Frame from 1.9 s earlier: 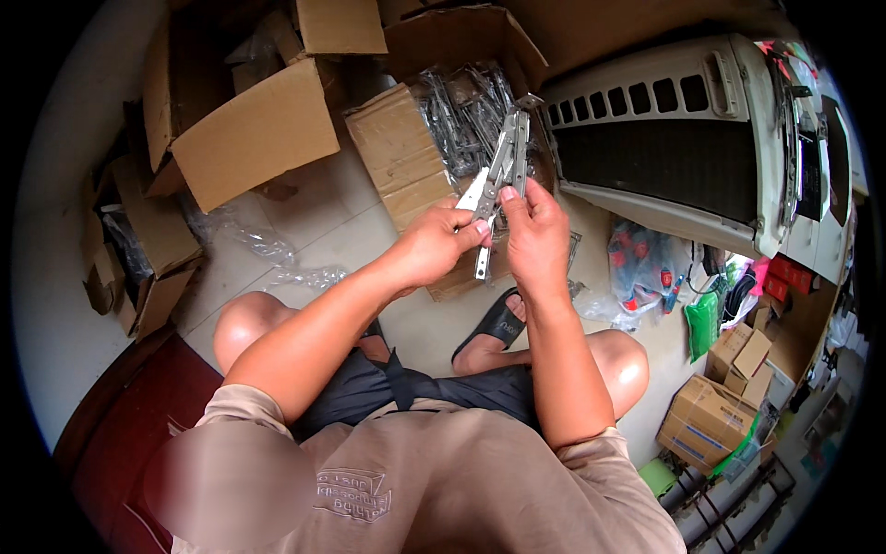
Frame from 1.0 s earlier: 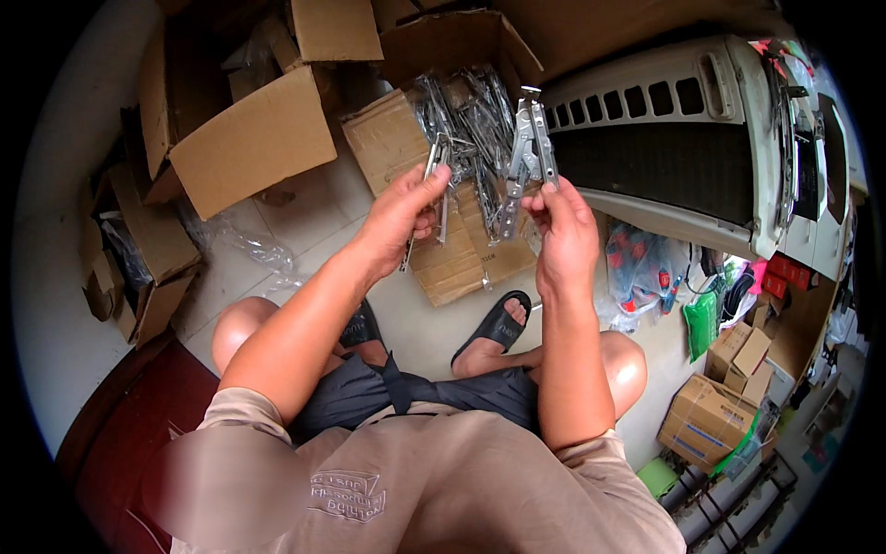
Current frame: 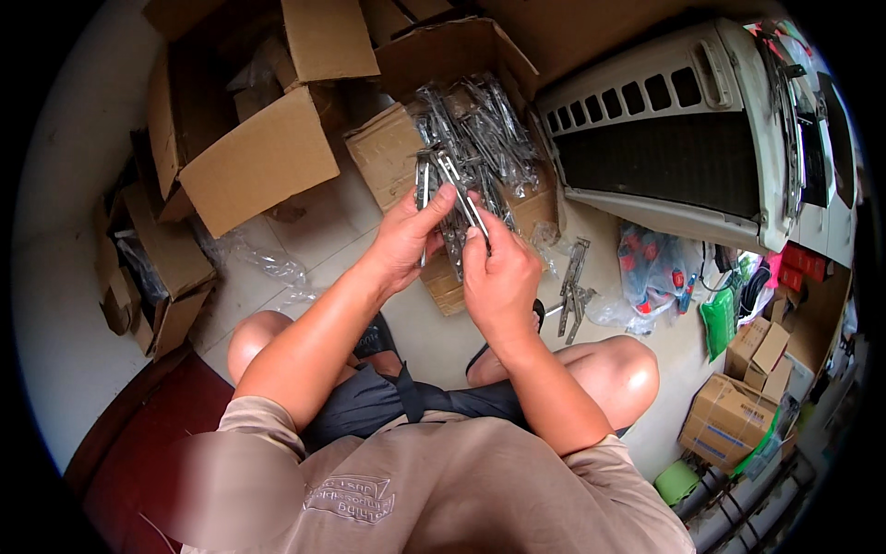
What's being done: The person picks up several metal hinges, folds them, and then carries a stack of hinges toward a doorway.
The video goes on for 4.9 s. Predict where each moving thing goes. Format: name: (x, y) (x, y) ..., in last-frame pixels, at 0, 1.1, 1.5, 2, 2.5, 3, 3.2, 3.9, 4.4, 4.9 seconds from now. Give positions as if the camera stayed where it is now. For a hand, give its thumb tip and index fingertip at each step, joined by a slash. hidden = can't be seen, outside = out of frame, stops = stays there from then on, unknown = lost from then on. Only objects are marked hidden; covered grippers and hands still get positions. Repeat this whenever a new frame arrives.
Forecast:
stack of metal hinges: (443, 201) (416, 213) (425, 202) (503, 195) (483, 195) (442, 196) (426, 240) (406, 250) stops
steel folding hinge: (566, 310) (566, 310) (566, 310) (566, 310) (566, 310) (566, 310) (568, 308) (572, 301) (582, 302) (603, 304)
left hand: (445, 183)/(463, 184) (432, 192)/(425, 202) (433, 188)/(431, 191) (466, 241)/(460, 218) (450, 250)/(447, 223) (468, 194)/(479, 195) (441, 205)/(451, 208) (425, 221)/(428, 223) stops
right hand: (476, 232)/(480, 211) (424, 258)/(434, 231) (423, 244)/(439, 208) (484, 201)/(501, 191) (469, 204)/(488, 202) (447, 239)/(469, 210) (520, 287)/(528, 267) (558, 321)/(581, 306) (571, 318)/(582, 317) (592, 319)/(602, 317)

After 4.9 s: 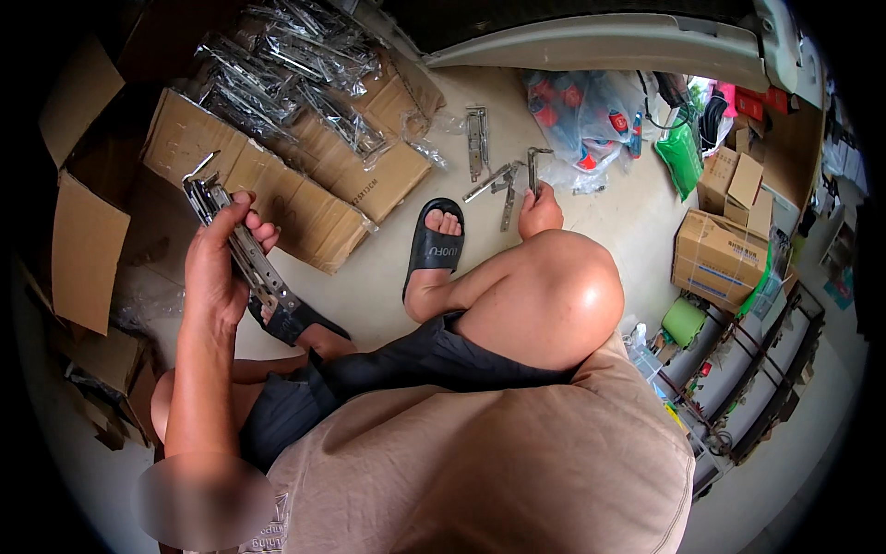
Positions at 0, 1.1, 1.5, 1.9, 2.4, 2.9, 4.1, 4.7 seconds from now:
stack of metal hinges: (238, 241) (244, 249) (242, 245) (242, 246) (244, 248) (245, 248) (248, 259) (286, 238)
steel folding hinge: (533, 172) (504, 187) (496, 198) (495, 196) (509, 187) (539, 207) (525, 201) (379, 149)
steel folding hinge: (501, 181) (490, 193) (489, 219) (483, 225) (486, 197) (508, 157) (507, 168) (455, 155)
left hand: (239, 200)/(251, 196) (245, 209)/(257, 207) (242, 205)/(254, 205) (243, 206)/(254, 205) (246, 209)/(258, 207) (246, 209)/(258, 207) (249, 218)/(259, 216) (299, 201)/(314, 188)
right hand: (526, 193)/(537, 187) (475, 202)/(522, 192) (484, 213)/(499, 211) (493, 204)/(489, 203) (511, 186)/(501, 187) (544, 166)/(539, 172) (497, 159)/(508, 165) (423, 200)/(417, 158)

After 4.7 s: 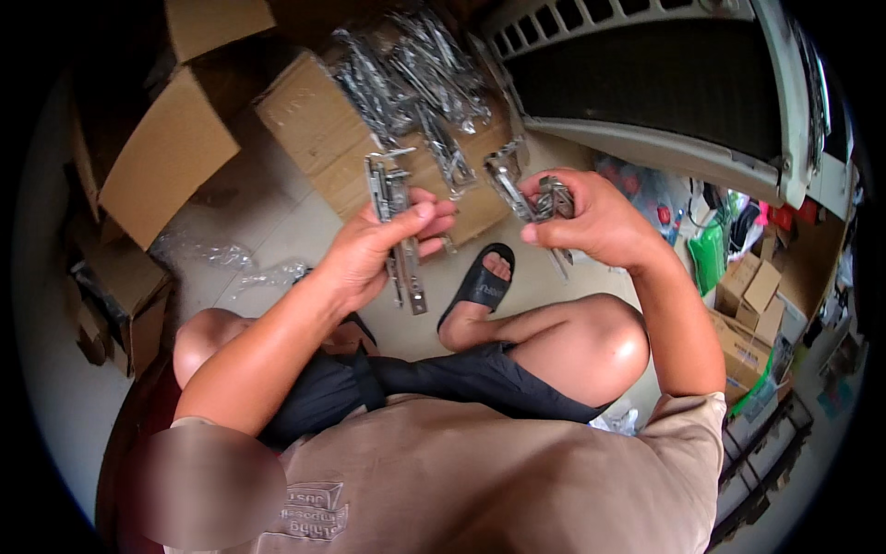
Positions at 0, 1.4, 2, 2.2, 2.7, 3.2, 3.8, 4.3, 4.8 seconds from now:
stack of metal hinges: (396, 230) (347, 188) (359, 192) (381, 208) (391, 229) (362, 212) (374, 216) (402, 227) (391, 225)
steel folding hinge: (509, 187) (386, 201) (387, 201) (397, 208) hidden hidden hidden hidden hidden
steel folding hinge: (555, 211) (447, 200) (480, 213) (479, 210) (391, 209) hidden hidden hidden hidden
folded steel hinge: (544, 205) (544, 205) (544, 205) (544, 205) (544, 205) (544, 205) (560, 212) (560, 182) (503, 165)
left hand: (425, 203)/(431, 197) (354, 157)/(376, 134) (359, 155)/(372, 143) (383, 174)/(408, 160) (404, 210)/(417, 195) (347, 185)/(378, 161) (359, 197)/(397, 167) (391, 199)/(441, 172) (367, 185)/(416, 154)
right hand: (527, 237)/(524, 204) (412, 240)/(424, 192) (427, 183)/(436, 157) (449, 147)/(439, 139) (399, 184)/(420, 154) (549, 212)/(572, 208) (554, 221)/(553, 218) (593, 189)/(536, 185) (548, 164)/(461, 173)

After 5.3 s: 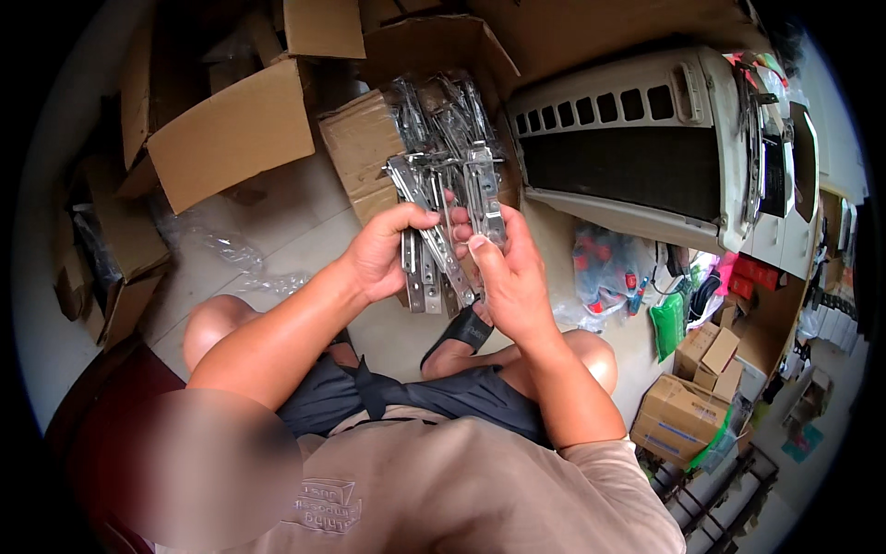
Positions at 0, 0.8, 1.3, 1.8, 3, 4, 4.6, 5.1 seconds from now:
stack of metal hinges: (428, 235) (429, 230) (432, 233) (427, 234) (418, 231) (421, 222) (418, 210) (414, 215)
folded steel hinge: (483, 205) (476, 219) (486, 222) (483, 209) (546, 190) (508, 212) (494, 205) (478, 215)
left hand: (431, 217)/(456, 198) (455, 224)/(466, 205) (451, 228)/(466, 210) (439, 219)/(458, 214) (410, 206)/(426, 202) (429, 200)/(446, 196) (432, 192)/(441, 187) (438, 205)/(443, 199)
right hand: (477, 238)/(479, 211) (457, 263)/(487, 222) (459, 265)/(486, 224) (494, 231)/(477, 220) (511, 222)/(495, 199) (490, 241)/(483, 230) (473, 240)/(462, 228) (464, 251)/(456, 232)

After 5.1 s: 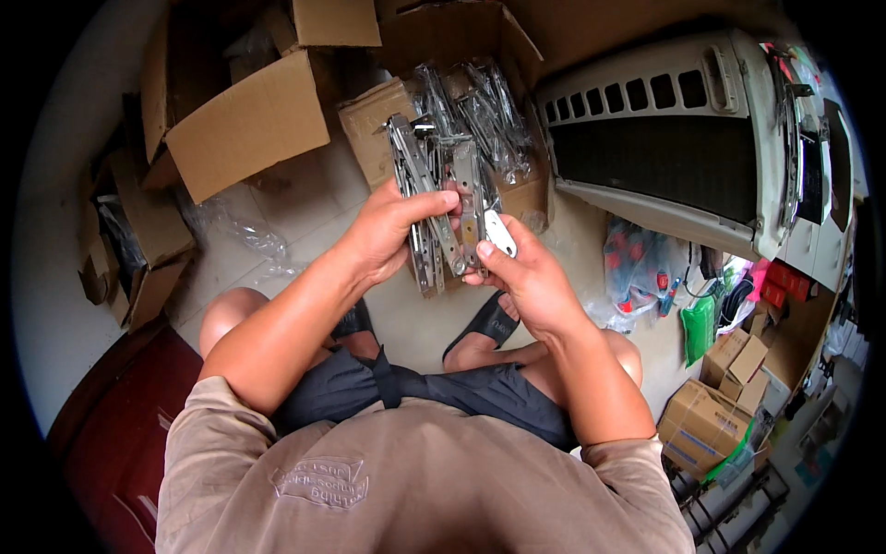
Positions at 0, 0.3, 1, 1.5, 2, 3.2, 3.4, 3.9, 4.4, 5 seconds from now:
stack of metal hinges: (429, 205) (428, 207) (429, 211) (427, 214) (423, 216) (425, 226) (430, 225) (441, 231) stops
folded steel hinge: (487, 208) (486, 206) (483, 211) (484, 214) (480, 212) (481, 218) (482, 221) (478, 221) (469, 231) (465, 237)
left hand: (453, 195)/(461, 189) (456, 195)/(462, 184) (453, 197)/(458, 185) (451, 196)/(455, 192) (450, 200)/(451, 190) (452, 215)/(456, 206) (457, 224)/(458, 205) (463, 228)/(469, 206) (458, 235)/(478, 217) (448, 237)/(459, 198)
right hand: (481, 244)/(475, 223) (479, 243)/(475, 222) (485, 240)/(476, 225) (489, 236)/(471, 226) (478, 239)/(467, 231) (478, 247)/(470, 240) (478, 253)/(482, 244) (466, 270)/(495, 237) (463, 278)/(487, 248) (482, 294)/(497, 280)

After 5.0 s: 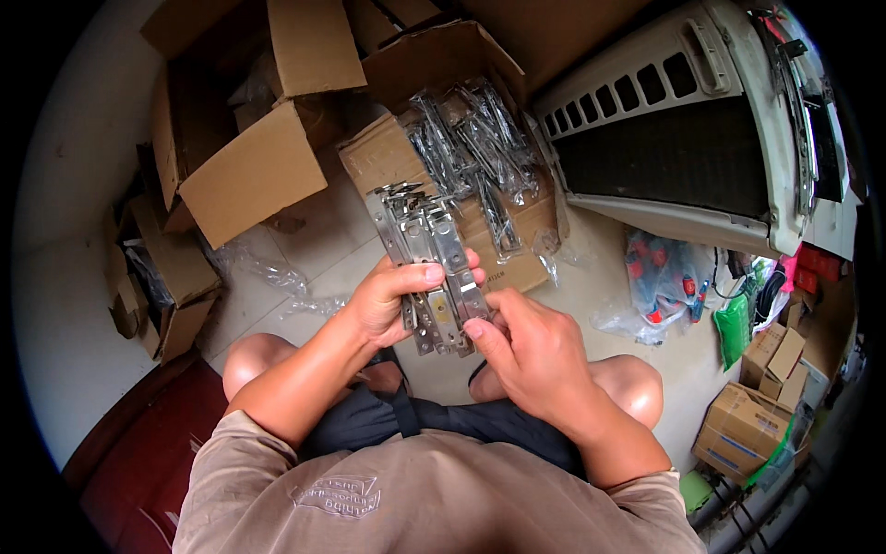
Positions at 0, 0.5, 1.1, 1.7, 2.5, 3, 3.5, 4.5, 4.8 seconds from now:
stack of metal hinges: (429, 270) (424, 320) (418, 494) outside hidden (133, 542) (146, 436) (186, 326) (175, 328)
folded steel hinge: (457, 270) (460, 334) (459, 496) outside hidden hidden hidden hidden hidden
large open cardboard box: (252, 118) (252, 118) (252, 118) (252, 118) (252, 118) (252, 118) (252, 118) (220, 81) (273, 71)
left hand: (438, 273)/(453, 230) (437, 335)/(439, 279) (453, 525)/(469, 476) unknown
right hand: (475, 327)/(492, 311) (548, 341)/(547, 345) (512, 421)/(518, 422) (633, 535)/(632, 539) (607, 538)/(598, 540) (609, 481)/(605, 494) (105, 373)/(110, 357) (189, 121)/(205, 100) (242, 90)/(274, 97)

